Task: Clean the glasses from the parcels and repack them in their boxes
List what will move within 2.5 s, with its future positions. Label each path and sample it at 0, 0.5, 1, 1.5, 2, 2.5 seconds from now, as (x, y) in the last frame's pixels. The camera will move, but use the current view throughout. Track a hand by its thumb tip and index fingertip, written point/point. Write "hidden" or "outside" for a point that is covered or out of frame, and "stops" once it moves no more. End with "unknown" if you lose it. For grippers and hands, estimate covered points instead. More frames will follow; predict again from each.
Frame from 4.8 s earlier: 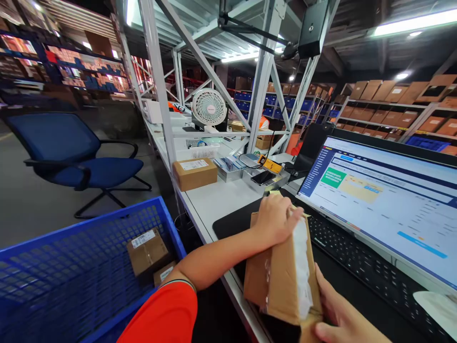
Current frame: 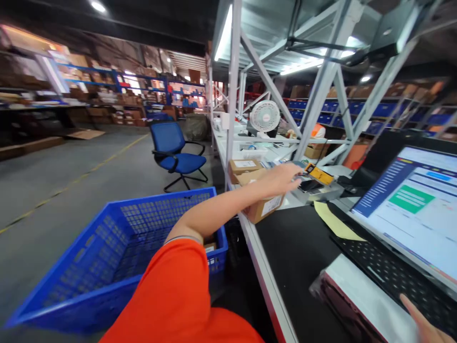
printed pink and silver glasses box sleeve: hidden (393, 302) (390, 299) (361, 281) (362, 288) (363, 295)
clear plastic wrap: hidden (395, 315) (398, 318) outside (391, 323) (364, 312)
left hand: (299, 189)/(301, 180) (375, 315)/(371, 249) (372, 319)/(367, 259) (363, 265)/(356, 237) unknown

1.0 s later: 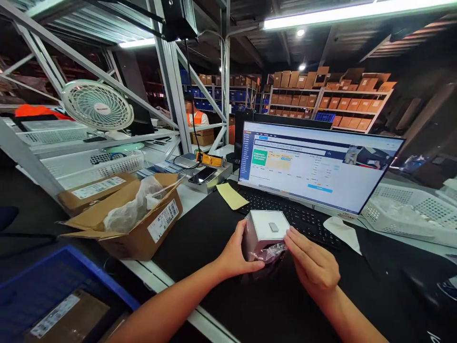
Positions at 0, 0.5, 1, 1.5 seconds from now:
printed pink and silver glasses box sleeve: (266, 243) (251, 244) (252, 250) (252, 257)
clear plastic wrap: (271, 252) (269, 286) (269, 261) (253, 274)
left hand: (264, 264)/(251, 220) (246, 233)/(241, 208) unknown
right hand: (294, 252)/(284, 243) (274, 259)/(268, 265) (281, 252)/(271, 239) (271, 272)/(262, 275)

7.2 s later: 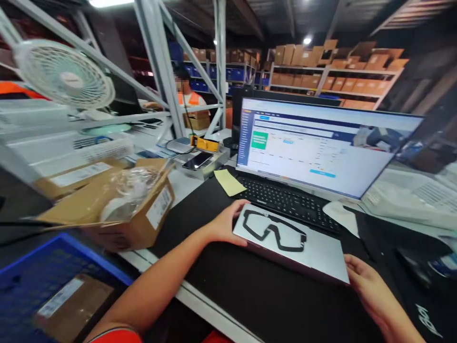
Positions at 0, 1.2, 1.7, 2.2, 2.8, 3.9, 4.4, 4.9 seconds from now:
printed pink and silver glasses box sleeve: (289, 243) (222, 194) (208, 214) (208, 209) stops
white inner box tray: hidden (312, 255) (303, 272) (293, 292) (286, 295) (278, 246) (293, 225) (293, 225)
black zippered glasses case: hidden hidden hidden hidden (306, 247) hidden hidden (277, 238)
left hand: (246, 247)/(250, 204) (200, 191)/(193, 169) (212, 225)/(206, 167) (215, 221)/(215, 172) (244, 297)/(247, 302) (260, 256)/(255, 251) (324, 318)/(300, 229) (277, 245)/(269, 215)
right hand: (331, 267)/(333, 264) (318, 269)/(334, 238) unknown

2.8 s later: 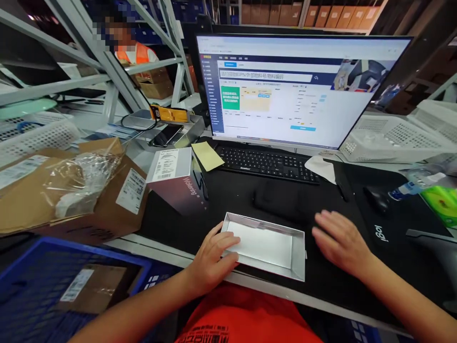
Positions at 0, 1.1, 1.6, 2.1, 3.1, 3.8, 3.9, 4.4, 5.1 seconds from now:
white inner box tray: (264, 248) (263, 203) (255, 185) stops
black zippered glasses case: (287, 202) hidden hidden (252, 201) (292, 221) (305, 235) (295, 220) (245, 233) (248, 243)
grey pouch with blue drawstring: hidden hidden hidden hidden hidden hidden hidden (264, 206) (266, 216)
left hand: (234, 254)/(237, 257) (246, 218)/(241, 215) (300, 255)/(279, 187) (255, 207)/(248, 180) (272, 225)/(259, 184) (276, 245)/(291, 196) (282, 240)/(278, 188) (268, 253)/(255, 212) (257, 239)/(252, 218)

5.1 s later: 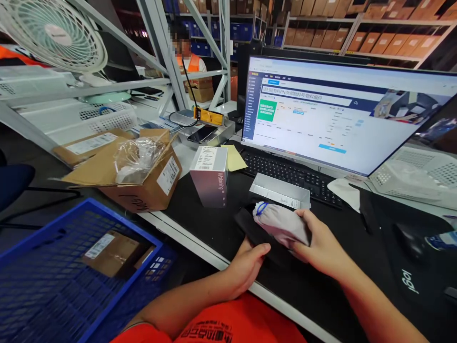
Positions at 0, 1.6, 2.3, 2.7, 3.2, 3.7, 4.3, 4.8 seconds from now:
black zippered glasses case: (266, 242) (290, 238) stops
grey pouch with blue drawstring: (282, 224) (310, 238) (316, 192) (315, 192) (313, 197) (325, 189) (322, 192) (310, 178)
left hand: (271, 244)/(267, 224) (264, 252)/(269, 231) (302, 202)/(316, 180) (291, 189)/(305, 176) (299, 201)/(303, 206) (288, 178)/(279, 185) (301, 192)/(304, 175) (284, 177)/(292, 160)
right hand: (294, 240)/(291, 219) (329, 238)/(303, 225) unknown

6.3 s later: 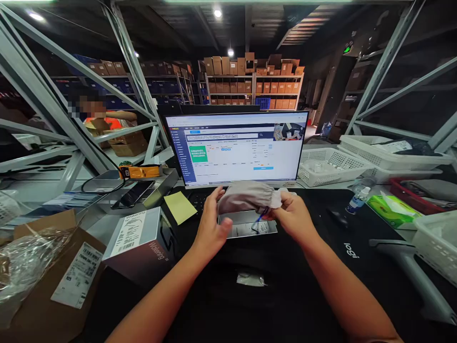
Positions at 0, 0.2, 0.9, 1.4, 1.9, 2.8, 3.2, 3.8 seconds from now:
grey pouch with blue drawstring: (247, 198) (247, 201) (218, 217) (202, 255) (188, 303) stops
clear glasses: hidden hidden (302, 167) (262, 202) (232, 222) (224, 220) (232, 214) (239, 244)
left hand: (233, 214)/(223, 189) (224, 196)/(225, 197) (185, 223)/(190, 218) (187, 272)/(192, 269) (217, 237)/(215, 223) (186, 241)/(196, 247) (205, 244)/(212, 237) (197, 256)/(205, 245)
right hand: (266, 209)/(263, 210) (269, 205)/(267, 209) (340, 181)/(338, 176) (285, 199)/(285, 193) (253, 223)/(253, 217) (248, 212)/(250, 223) (263, 221)/(264, 224) (263, 216)/(259, 218)

